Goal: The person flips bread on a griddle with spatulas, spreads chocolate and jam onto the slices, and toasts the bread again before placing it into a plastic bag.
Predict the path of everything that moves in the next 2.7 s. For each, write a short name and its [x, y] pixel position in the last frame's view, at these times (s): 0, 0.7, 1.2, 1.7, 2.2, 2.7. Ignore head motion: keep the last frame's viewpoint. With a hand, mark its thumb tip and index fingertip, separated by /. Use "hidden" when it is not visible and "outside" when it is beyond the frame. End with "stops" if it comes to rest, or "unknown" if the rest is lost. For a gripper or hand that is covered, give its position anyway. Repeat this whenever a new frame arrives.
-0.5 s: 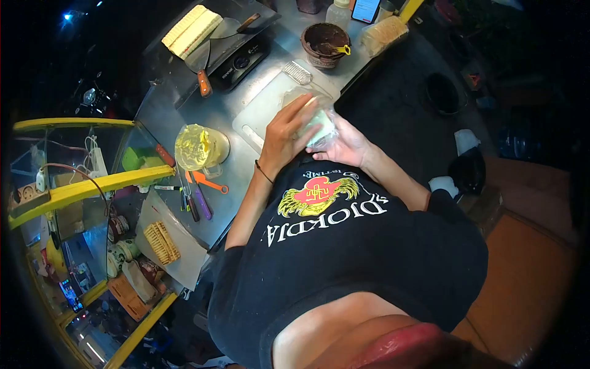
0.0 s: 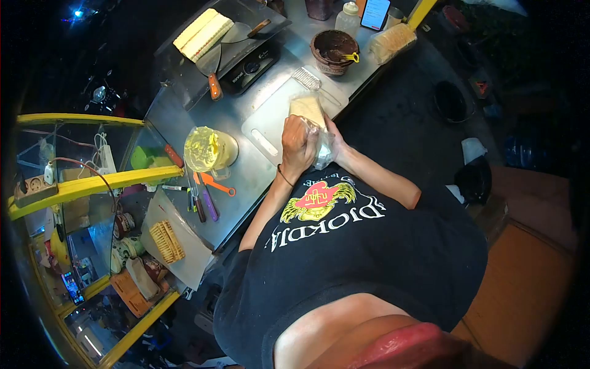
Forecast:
bread loaf: [308, 114] [304, 119] [306, 112] [282, 121] [305, 99] [305, 99]
clear plastic bag: [318, 140] [286, 132] [252, 185] [275, 97] [525, 41] hidden
left hand: [317, 127]/[312, 128] [268, 125]/[279, 128] [182, 193]/[199, 197] [213, 136]/[211, 108] unknown
right hand: [324, 107]/[301, 111] [330, 98]/[300, 100] [307, 98]/[303, 86] [277, 108]/[276, 85] unknown

